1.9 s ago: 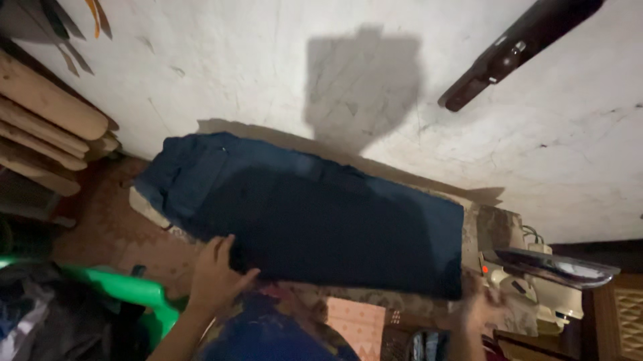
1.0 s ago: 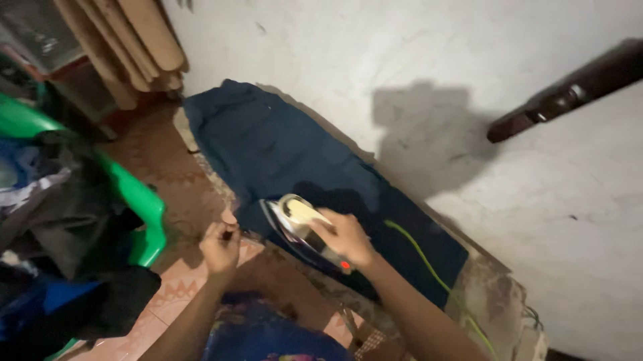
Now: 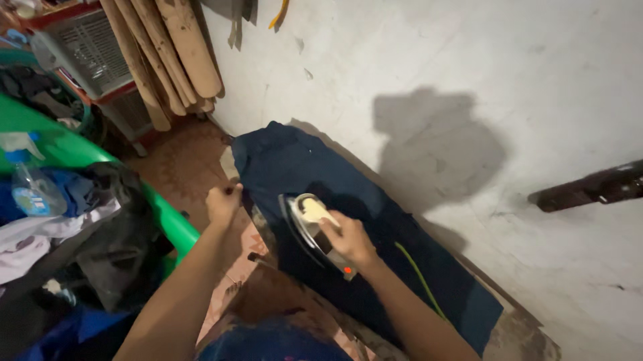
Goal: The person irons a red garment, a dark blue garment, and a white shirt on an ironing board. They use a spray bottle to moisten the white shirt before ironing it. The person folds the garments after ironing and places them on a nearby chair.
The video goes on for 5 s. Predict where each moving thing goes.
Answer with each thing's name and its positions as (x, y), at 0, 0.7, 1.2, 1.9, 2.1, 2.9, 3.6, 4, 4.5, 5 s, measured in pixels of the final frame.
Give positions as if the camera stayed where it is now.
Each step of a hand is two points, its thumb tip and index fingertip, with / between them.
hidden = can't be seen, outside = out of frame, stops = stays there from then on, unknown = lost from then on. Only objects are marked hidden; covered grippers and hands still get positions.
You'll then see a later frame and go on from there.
dark blue trousers: (352, 216) (338, 234) (338, 234) (338, 234) (338, 234) (338, 234) (337, 232) (326, 219) (325, 220) (387, 272)
cream electric iron: (316, 231) (278, 222) (323, 199) (406, 301) (437, 334) outside outside outside stops
left hand: (239, 187)/(234, 191) (219, 189)/(214, 186) (279, 245)/(262, 198) (305, 247)/(303, 205) (331, 281)/(342, 240) (372, 357)/(397, 329) (407, 287)/(400, 292) (321, 263)/(296, 240) (332, 273)/(331, 248) (381, 319)/(379, 280)
right hand: (323, 222)/(325, 217) (285, 213)/(290, 208) (333, 182)/(341, 180) (427, 299)/(436, 295) (459, 339)/(469, 337) outside outside outside (393, 262)/(394, 257) outside

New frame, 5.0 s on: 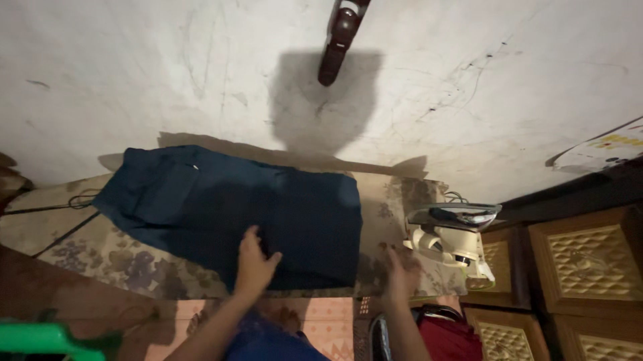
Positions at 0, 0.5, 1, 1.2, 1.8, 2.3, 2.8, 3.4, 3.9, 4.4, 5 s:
dark blue trousers: (246, 216) (237, 220) (237, 220) (237, 220) (237, 220) (237, 220) (237, 220) (250, 219) (224, 219) (196, 221) (174, 216)
cream electric iron: (449, 233) (409, 220) (328, 204) (316, 214) (318, 233) (420, 204) (431, 212) (419, 219) stops
left hand: (279, 254)/(257, 225) (272, 261)/(265, 238) (337, 292)/(348, 281) (343, 315)/(355, 293) (290, 267)/(284, 247) (290, 251)/(281, 221) (238, 236)/(222, 211) (26, 251)/(34, 245) (92, 201)/(96, 199) (170, 204)/(205, 204) (103, 190)/(94, 178)
right hand: (392, 253)/(403, 251) (417, 225)/(429, 212) (327, 201)/(338, 184) (309, 212)/(323, 199) (314, 233)/(327, 220) (429, 208)/(429, 204) (407, 230)/(410, 230) (263, 229)/(283, 212) (335, 243)/(360, 237) (265, 226)/(288, 198) (237, 207)/(253, 200)

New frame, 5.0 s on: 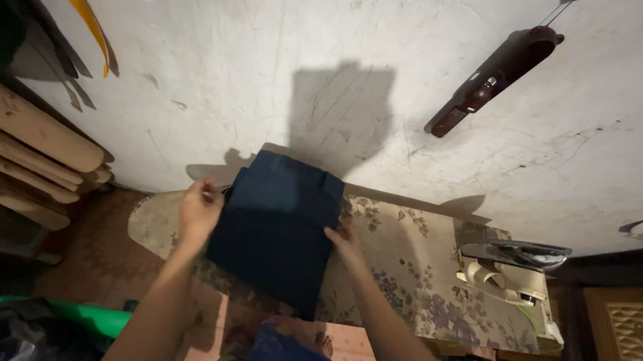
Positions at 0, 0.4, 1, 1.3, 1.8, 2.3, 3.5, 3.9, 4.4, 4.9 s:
dark blue trousers: (279, 231) (292, 209) (347, 253) (341, 253) (341, 253) (341, 253) (341, 253) (349, 257) (402, 337) outside
cream electric iron: (507, 271) (507, 271) (507, 271) (507, 271) (413, 276) (372, 250) (406, 303) (475, 238) (465, 263) (465, 263)
left hand: (220, 196)/(213, 184) (242, 183)/(284, 177) (297, 234)/(288, 238) (306, 257)/(288, 256) (324, 307)/(299, 271) (313, 284)/(295, 276) (309, 270)/(287, 267) (317, 282)/(315, 280) (379, 353)/(374, 328) outside
right hand: (326, 230)/(334, 225) (330, 248)/(300, 209) (397, 288)/(405, 265) (466, 301)/(483, 308) (421, 273)/(433, 267) (371, 238)/(382, 237) (425, 309)/(424, 300) (467, 260)/(474, 255) (463, 317)/(452, 313) outside

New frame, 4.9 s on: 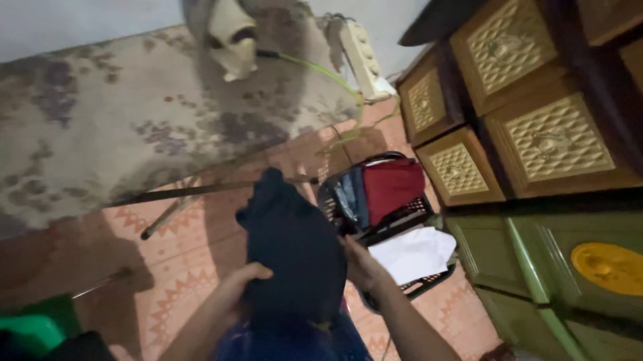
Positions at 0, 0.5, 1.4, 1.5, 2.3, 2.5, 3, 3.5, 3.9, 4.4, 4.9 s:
dark blue trousers: (294, 251) (383, 232) (378, 201) (386, 207) stops
left hand: (268, 274)/(282, 268) (367, 236)/(362, 220) (359, 234)/(361, 209) (353, 237)/(348, 214) (166, 317)/(137, 306) outside outside outside outside outside outside
right hand: (348, 235)/(324, 236) (411, 229)/(406, 232) (393, 216)/(391, 192) (387, 216)/(387, 191) (235, 284)/(222, 259) (150, 335)/(128, 308) outside outside outside (4, 339)/outside (25, 302)/(25, 307)

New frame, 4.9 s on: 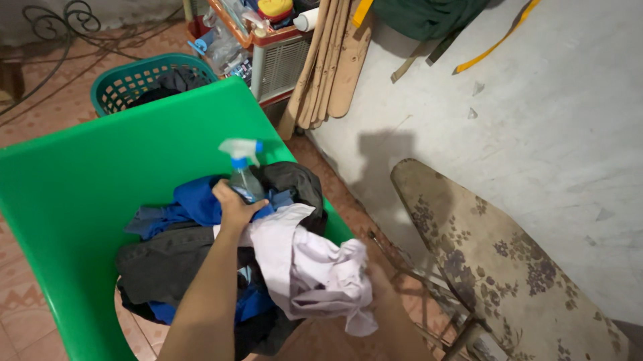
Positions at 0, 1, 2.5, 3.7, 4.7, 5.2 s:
white shirt: (306, 266) outside (579, 341) outside outside (600, 338)
clear spray bottle with blue nozzle: (244, 178) (486, 220) (477, 200) hidden (552, 232) (552, 232)
left hand: (266, 202)/(228, 179) (494, 257)/(492, 205) (508, 247)/(475, 210) outside outside (587, 208)/(595, 198)
right hand: (354, 272)/(345, 266) (620, 354)/(608, 330) outside outside outside (596, 335)/(575, 311)

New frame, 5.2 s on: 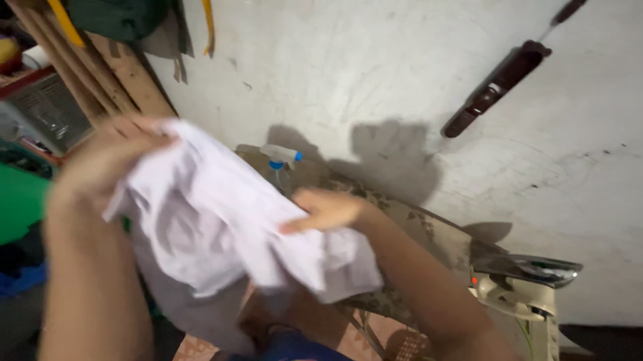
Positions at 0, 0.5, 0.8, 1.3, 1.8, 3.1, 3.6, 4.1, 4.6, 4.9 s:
white shirt: (231, 221) (221, 65) (306, 126) (433, 188) (386, 236) (381, 233) stops
clear spray bottle with blue nozzle: (280, 170) (280, 170) (280, 170) (280, 170) (280, 170) (385, 302) (375, 328) (404, 337) (437, 359) (392, 299)
right hand: (286, 226)/(291, 220) (301, 54)/(299, 51) (373, 134)/(373, 127) (473, 214)/(482, 207) (430, 307)/(434, 306) (401, 298)/(394, 264) (389, 296)/(372, 289) (389, 298)/(385, 311) (432, 321)/(423, 328) (409, 278)/(396, 266)

